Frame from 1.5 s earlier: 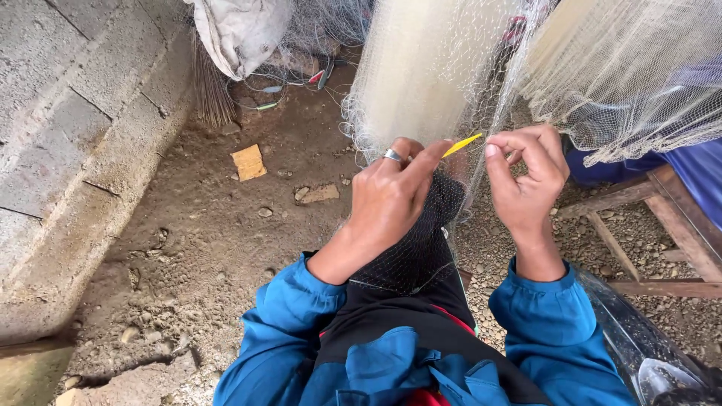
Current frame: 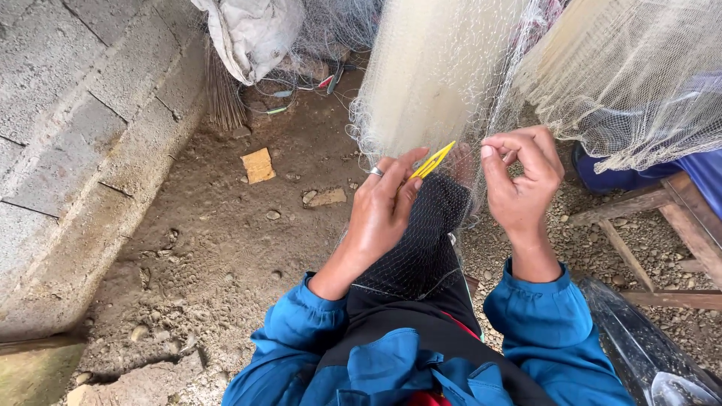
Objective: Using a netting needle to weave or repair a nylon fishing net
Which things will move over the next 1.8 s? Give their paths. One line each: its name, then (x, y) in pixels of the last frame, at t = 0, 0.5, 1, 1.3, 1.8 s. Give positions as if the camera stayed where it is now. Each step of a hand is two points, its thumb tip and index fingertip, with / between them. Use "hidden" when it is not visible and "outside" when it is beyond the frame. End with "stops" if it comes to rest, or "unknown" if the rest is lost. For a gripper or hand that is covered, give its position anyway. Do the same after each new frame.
yellow netting needle: (432, 162) (456, 157) (472, 156) (498, 135) (378, 161)
left hand: (414, 179)/(422, 152) (433, 173)/(447, 155) (449, 172)/(463, 152) (468, 156)/(485, 134) (387, 176)/(411, 152)

